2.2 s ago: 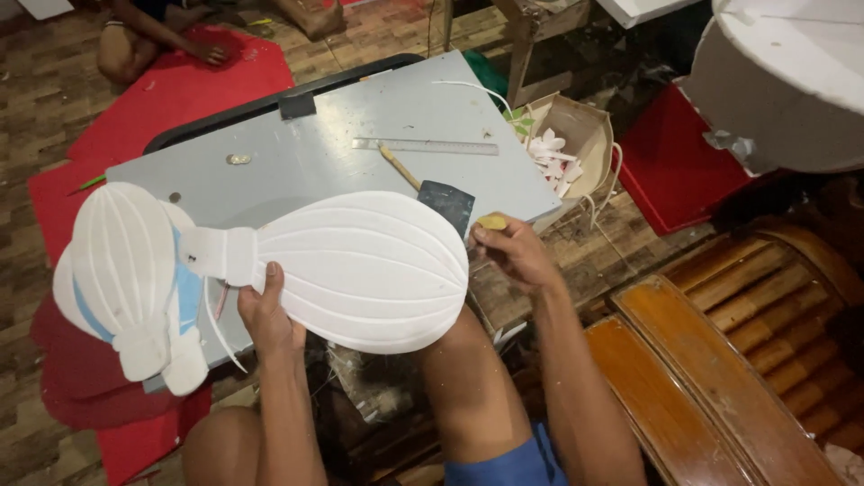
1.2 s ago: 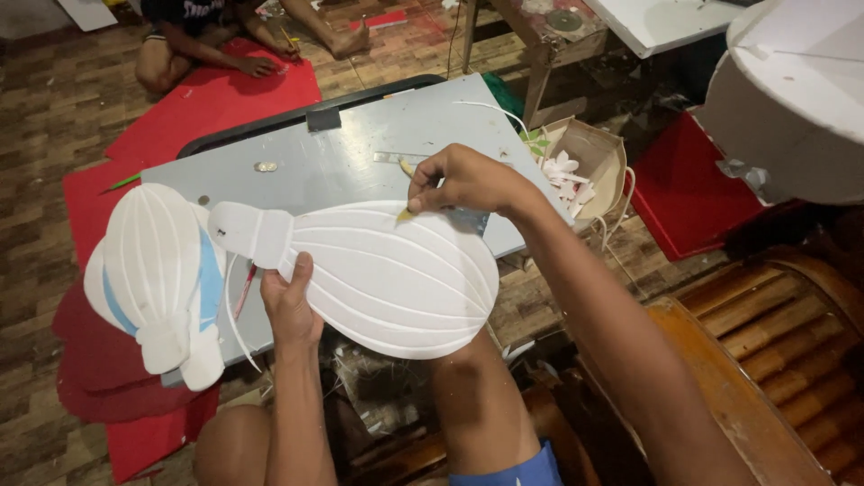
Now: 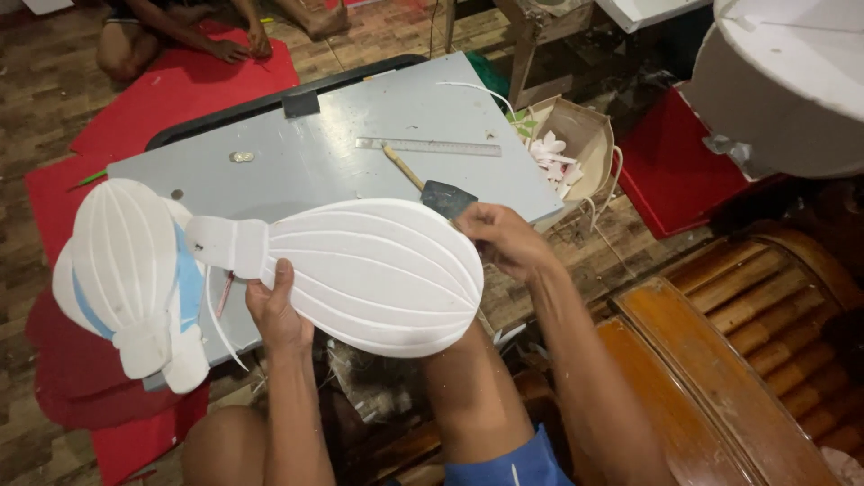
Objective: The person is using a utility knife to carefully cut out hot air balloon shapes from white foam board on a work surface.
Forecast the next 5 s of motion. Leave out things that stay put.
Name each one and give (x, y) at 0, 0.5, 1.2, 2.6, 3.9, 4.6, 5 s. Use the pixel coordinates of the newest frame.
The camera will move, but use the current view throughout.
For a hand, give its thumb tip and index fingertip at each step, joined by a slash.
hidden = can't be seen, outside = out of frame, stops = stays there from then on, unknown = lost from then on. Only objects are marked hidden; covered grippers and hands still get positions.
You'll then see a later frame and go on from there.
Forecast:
white foam hot air balloon cutout: (358, 275) (358, 277) (291, 280) (272, 299) (286, 300) (290, 294) (299, 296)
blue utility knife: hidden hidden (396, 236) (362, 241) (391, 227) (360, 225) (360, 225)
large black and yellow sandpaper sheet: (447, 198) (447, 198) (447, 198) (447, 198) (447, 198) (460, 220) (339, 210)
small folded sandpaper piece: (456, 224) hidden hidden (436, 181) stops
left hand: (283, 264)/(269, 251) (286, 264)/(276, 259) (220, 272)/(204, 266) (206, 283)/(182, 270) (214, 285)/(193, 273) (234, 284)/(212, 276) (243, 280)/(223, 271)
right hand: (456, 224)/(458, 225) (490, 271)/(492, 274) (421, 178)/(429, 167) (390, 254)/(375, 235) (430, 254)/(415, 220) (454, 222)/(469, 186) (343, 217)/(334, 185)

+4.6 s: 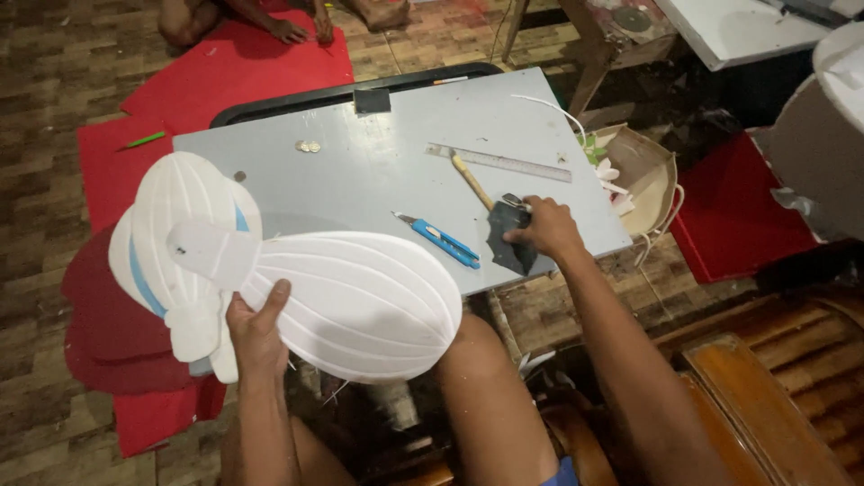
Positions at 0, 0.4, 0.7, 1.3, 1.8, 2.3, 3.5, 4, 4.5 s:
white foam hot air balloon cutout: (340, 300) (352, 304) (348, 301) (338, 302) (345, 299) (340, 300) (350, 298) (358, 297) (358, 295)
large black and yellow sandpaper sheet: (510, 238) (402, 226) (383, 242) (500, 284) (415, 236) (323, 239) (476, 310) (484, 286) (481, 293)
left hand: (287, 283)/(264, 271) (299, 281)/(277, 268) (297, 284)/(276, 273) (279, 292)/(260, 284) (293, 284)/(272, 279) (288, 283)/(267, 277) (295, 278)/(273, 290) (300, 281)/(282, 286) (307, 274)/(291, 283)
right hand: (507, 240)/(526, 204) (419, 231)/(409, 195) (401, 249)/(369, 226) (507, 287)/(483, 284) (434, 254)/(421, 223) (345, 242)/(314, 220) (493, 344)/(465, 306) (494, 304)/(476, 266) (486, 314)/(464, 285)

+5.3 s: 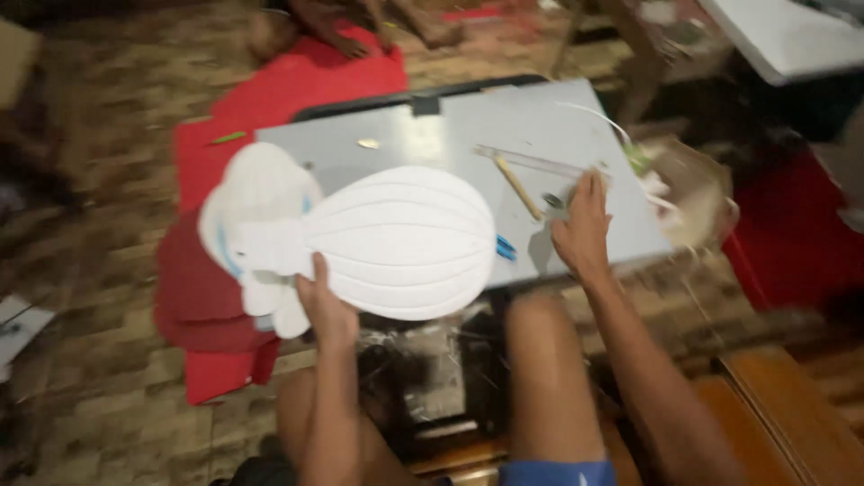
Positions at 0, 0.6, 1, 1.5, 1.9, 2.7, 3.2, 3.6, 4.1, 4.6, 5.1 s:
white foam hot air balloon cutout: (389, 243) (503, 155) (491, 149) (290, 119) (256, 115) (258, 132) (259, 136) (284, 165) (303, 144) (309, 150) (313, 150)
blue utility knife: (504, 247) (504, 247) (504, 247) (504, 247) (504, 247) (504, 247) (504, 247) (456, 212) (419, 206) (399, 223) (389, 223)
left hand: (315, 254)/(311, 258) (380, 246)/(368, 247) (436, 261)/(435, 248) (317, 241)/(302, 229) (304, 245)/(300, 234) (295, 242)/(295, 235) (326, 251)/(306, 237) (377, 247)/(354, 231) (393, 252)/(361, 235) (390, 262)/(362, 241) (390, 264)/(363, 242)
right hand: (555, 224)/(584, 173) (573, 148)/(596, 134) (533, 137)/(545, 109) (465, 313)/(448, 293) (454, 297)/(469, 304) (459, 295)/(466, 302) (463, 289)/(462, 290) (470, 238)/(483, 223) (444, 261)/(445, 232) (432, 266)/(430, 238) (433, 273)/(425, 240)

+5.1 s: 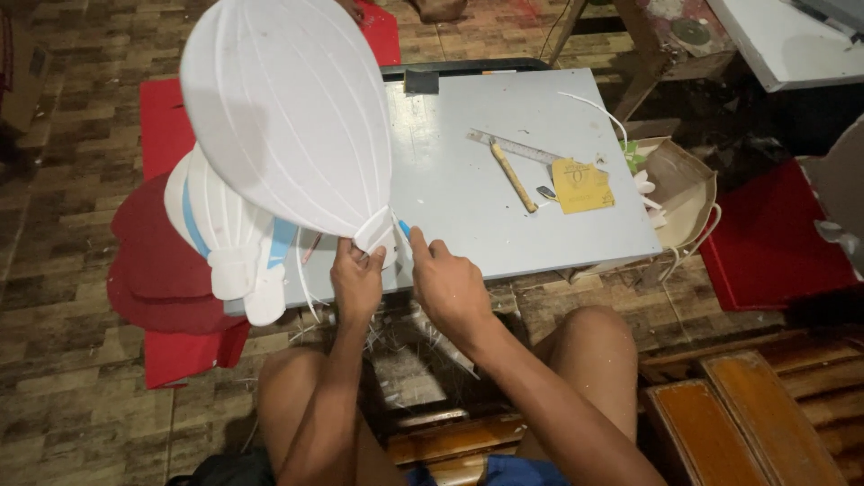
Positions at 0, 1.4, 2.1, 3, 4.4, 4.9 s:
white foam hot air balloon cutout: (294, 124) (265, 122) (250, 122) (215, 146) (205, 141) (201, 139)
blue utility knife: (405, 229) (406, 229) (423, 237) (388, 250) stops
right hand: (424, 265)/(417, 229) (412, 258)/(415, 225) (428, 254)/(433, 234) (388, 270)/(392, 260) (372, 274)/(386, 247) (373, 273)/(384, 249)

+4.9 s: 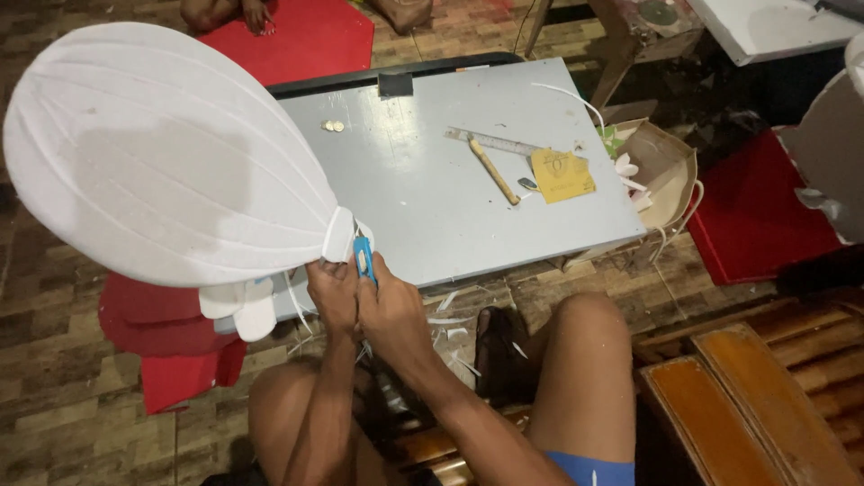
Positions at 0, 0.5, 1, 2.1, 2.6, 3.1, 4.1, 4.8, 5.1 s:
white foam hot air balloon cutout: (175, 159) (178, 163) (251, 149) (246, 147) (220, 146) (221, 145) (234, 143) (228, 141) (221, 139)
blue utility knife: (363, 257) (384, 257) (408, 211) (414, 264) (389, 265) (384, 273) (400, 254) (390, 254) (392, 258)
left hand: (355, 256)/(322, 244) (355, 255)/(317, 245) (375, 261)/(339, 236) (376, 258)/(344, 238) (370, 258)/(336, 241) stops
right hand: (355, 280)/(367, 255) (377, 274)/(387, 249) (384, 245)/(407, 218) (423, 262)/(407, 271) (399, 265)/(388, 272) (390, 269)/(379, 278) (405, 272)/(409, 250) (406, 286)/(401, 253) (412, 288)/(404, 257)

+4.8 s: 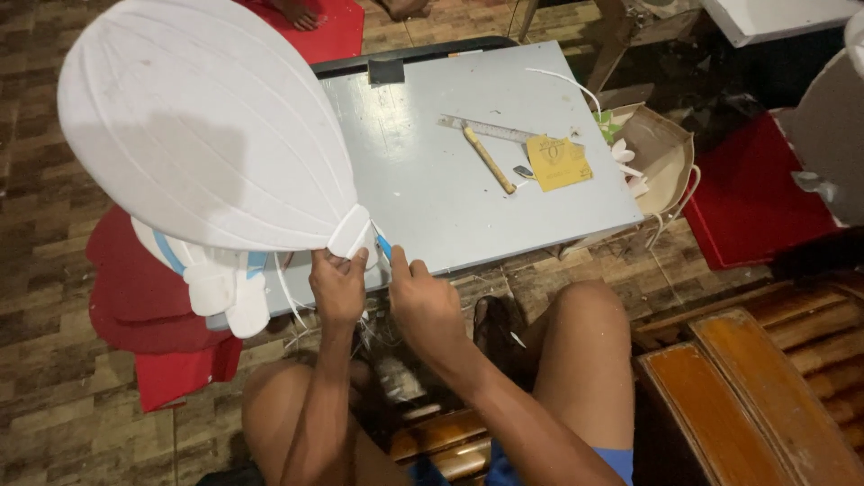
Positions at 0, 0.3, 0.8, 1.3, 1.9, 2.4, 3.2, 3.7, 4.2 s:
white foam hot air balloon cutout: (213, 132) (206, 130) (198, 127) (193, 131) (191, 127) (296, 105) (430, 215) (446, 179) (433, 180)
blue utility knife: (383, 246) (386, 250) (389, 254) (392, 249) (394, 252) (488, 229) (526, 206) (396, 228) (379, 229)
left hand: (359, 251)/(331, 237) (358, 251)/(329, 240) (354, 249)/(325, 236) (358, 245)/(323, 230) (358, 243)/(326, 229) (365, 229)/(341, 200) (305, 198)/(306, 192) (343, 223)/(319, 217) (342, 226)/(317, 217)
right hand: (401, 278)/(395, 245) (407, 280)/(398, 249) (409, 284)/(402, 252) (399, 274)/(402, 249) (397, 276)/(403, 255) (485, 247)/(496, 235) (514, 219)/(511, 221) (402, 243)/(405, 220) (390, 243)/(394, 225)

